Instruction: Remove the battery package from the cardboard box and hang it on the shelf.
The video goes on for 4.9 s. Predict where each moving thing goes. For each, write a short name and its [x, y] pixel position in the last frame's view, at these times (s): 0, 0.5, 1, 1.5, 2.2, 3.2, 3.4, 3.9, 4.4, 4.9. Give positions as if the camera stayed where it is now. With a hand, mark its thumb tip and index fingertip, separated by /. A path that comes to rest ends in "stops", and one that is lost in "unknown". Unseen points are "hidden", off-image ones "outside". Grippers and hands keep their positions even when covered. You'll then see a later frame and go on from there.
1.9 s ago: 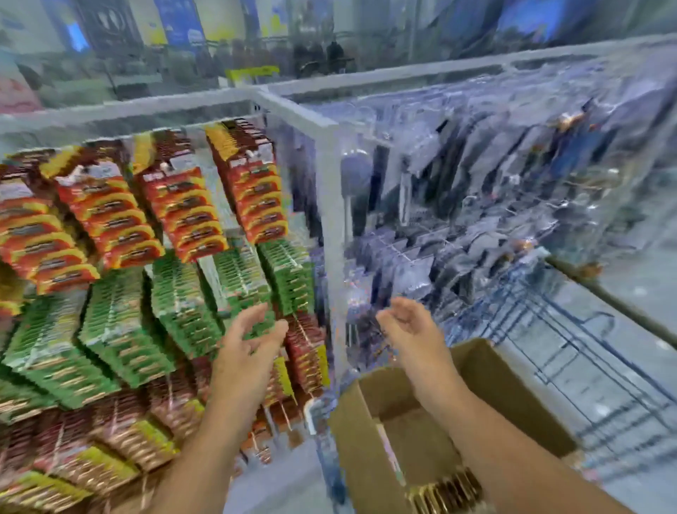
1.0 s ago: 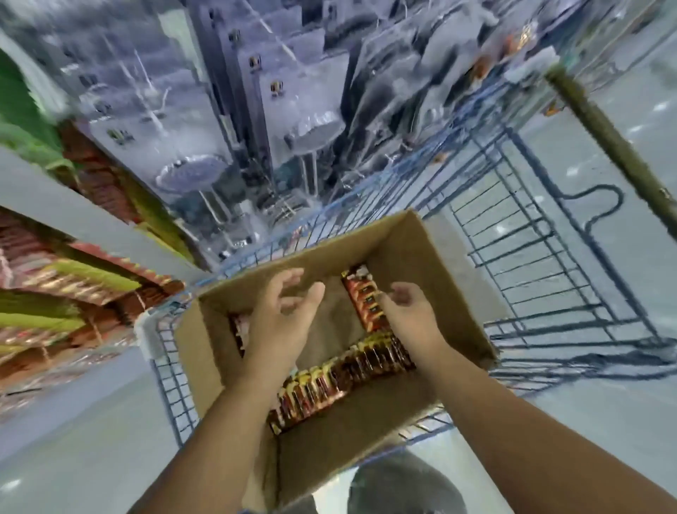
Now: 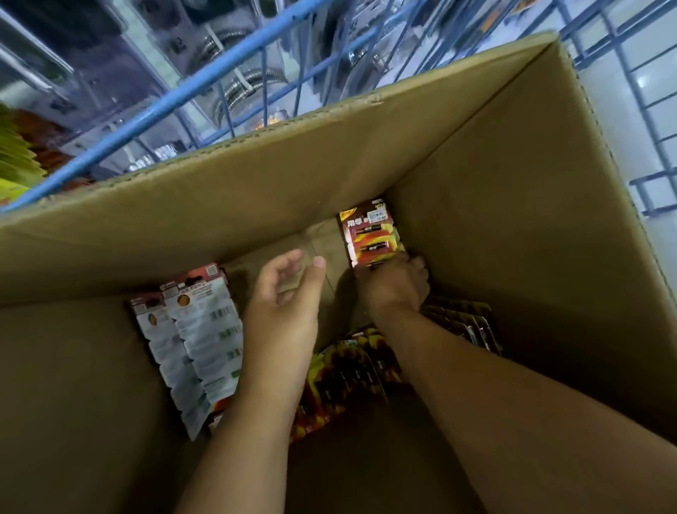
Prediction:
red battery pack: [371, 246] [348, 272] [326, 301] [303, 304] [295, 316] hidden hidden hidden hidden hidden
red battery pack: hidden hidden [375, 238] [368, 246] [372, 260] hidden hidden hidden hidden hidden
left hand: [315, 253]/[306, 246] [327, 252]/[305, 251] [305, 281]/[312, 279] [282, 290]/[283, 278] [289, 281]/[279, 285] unknown
right hand: [361, 265]/[403, 256] [352, 274]/[344, 258] [379, 251]/[389, 248] [343, 266]/[394, 249] [352, 263]/[363, 251] unknown

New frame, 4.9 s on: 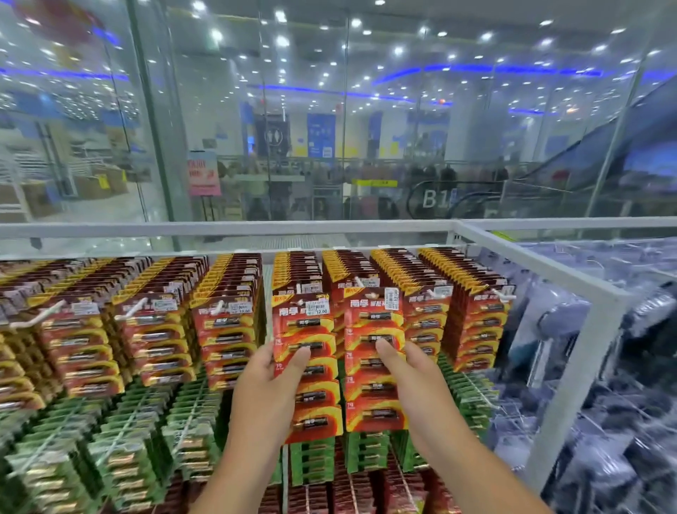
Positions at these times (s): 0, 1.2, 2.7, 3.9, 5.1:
red battery pack: [307, 368] [301, 330] hidden hidden hidden
red battery pack: [374, 358] [352, 321] hidden hidden hidden
left hand: [305, 342]/[295, 342] [306, 340]/[277, 324] outside outside outside
right hand: [375, 330]/[367, 332] [354, 329]/[354, 326] outside outside outside

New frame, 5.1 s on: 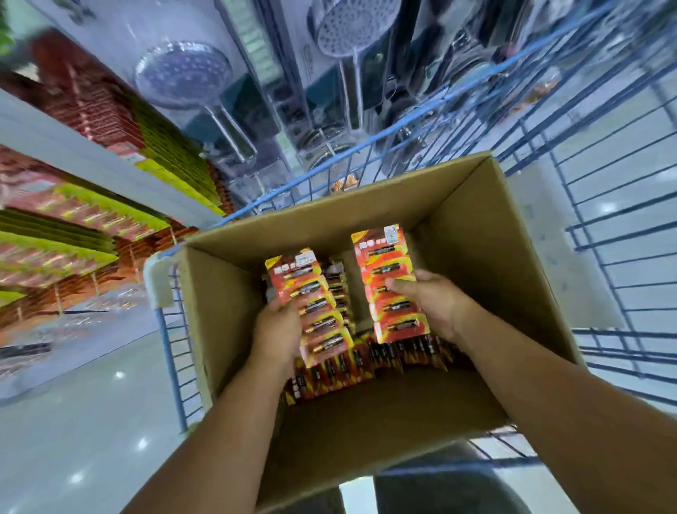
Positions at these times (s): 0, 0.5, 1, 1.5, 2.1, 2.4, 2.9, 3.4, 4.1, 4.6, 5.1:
red battery pack: [389, 283] [369, 278] hidden hidden hidden hidden hidden hidden hidden hidden hidden
red battery pack: [310, 307] [169, 352] hidden hidden hidden hidden hidden hidden hidden hidden hidden
left hand: [301, 305]/[309, 298] [160, 327]/[187, 313] unknown
right hand: [383, 283]/[385, 278] [370, 253]/[356, 256] unknown

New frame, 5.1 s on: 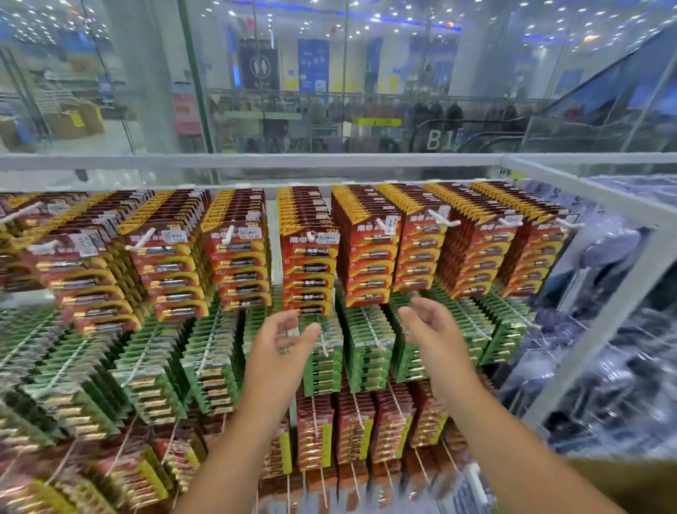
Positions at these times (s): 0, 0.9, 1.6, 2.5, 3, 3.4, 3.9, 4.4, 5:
left hand: [313, 320]/[302, 310] outside outside outside outside outside outside outside outside
right hand: [404, 305]/[410, 297] outside outside outside outside outside outside outside outside

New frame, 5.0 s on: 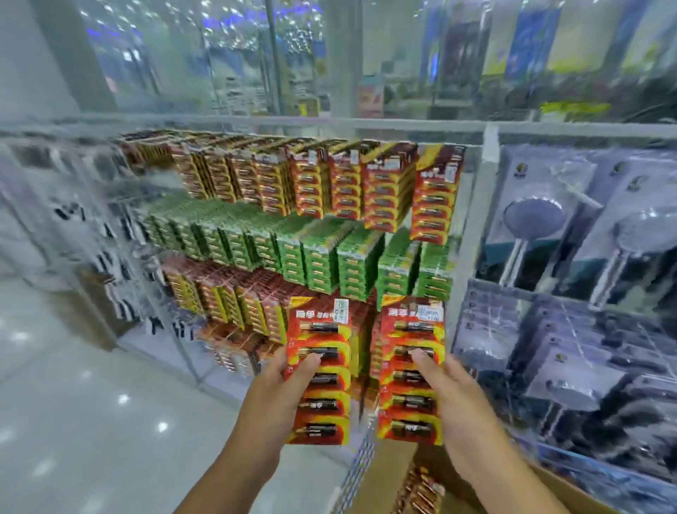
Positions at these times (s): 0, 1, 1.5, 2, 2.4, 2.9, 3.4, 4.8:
red battery pack: [318, 371] [135, 222] [165, 200] [192, 187] [201, 188] [222, 182] [229, 181] hidden
red battery pack: [410, 371] [183, 220] [203, 193] [221, 187] [232, 187] [241, 181] [247, 185] hidden
left hand: [315, 351]/[317, 342] [105, 196]/[112, 193] [145, 174]/[152, 173] [173, 163]/[181, 161] [183, 165]/[191, 166] [208, 165]/[207, 166] [209, 175]/[208, 171] [254, 294]/[266, 278]
right hand: [411, 348]/[405, 344] [153, 190]/[181, 195] [177, 158]/[213, 173] [201, 158]/[234, 171] [225, 165]/[231, 168] [231, 168]/[234, 169] [236, 173]/[246, 178] [267, 342]/[279, 340]

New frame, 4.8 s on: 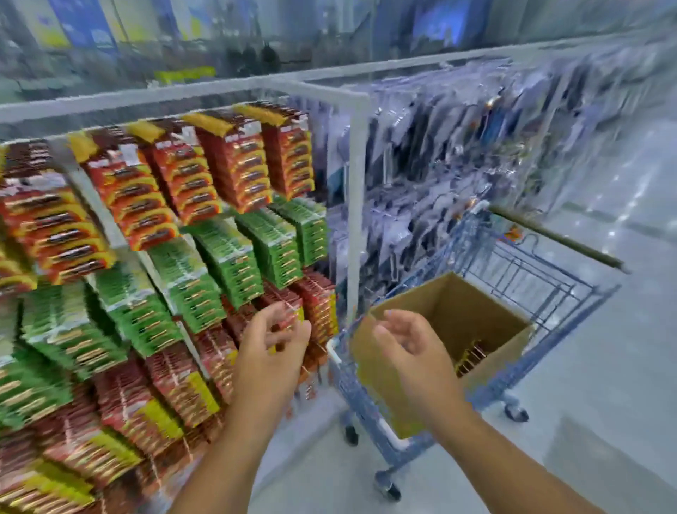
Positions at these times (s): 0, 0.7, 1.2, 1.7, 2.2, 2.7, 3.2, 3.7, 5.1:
red battery pack: hidden [399, 391] [399, 391] [399, 391] [390, 379] [402, 375] [402, 371] [410, 371] [444, 243]
red battery pack: hidden hidden hidden hidden hidden [433, 388] [438, 350] [437, 349] [460, 217]
left hand: [304, 319]/[288, 300] [437, 293]/[429, 283] [420, 297]/[409, 292] [405, 337]/[395, 341] [396, 374]/[386, 379] [392, 381]/[386, 382] [406, 374]/[401, 378] [420, 376]/[397, 377] [434, 227]/[420, 225]
right hand: [375, 331]/[380, 318] [501, 299]/[503, 295] [457, 306]/[456, 303] [436, 356]/[431, 354] [429, 400]/[418, 395] [429, 386]/[424, 388] [438, 348]/[436, 348] [437, 346]/[435, 347] [466, 193]/[432, 203]

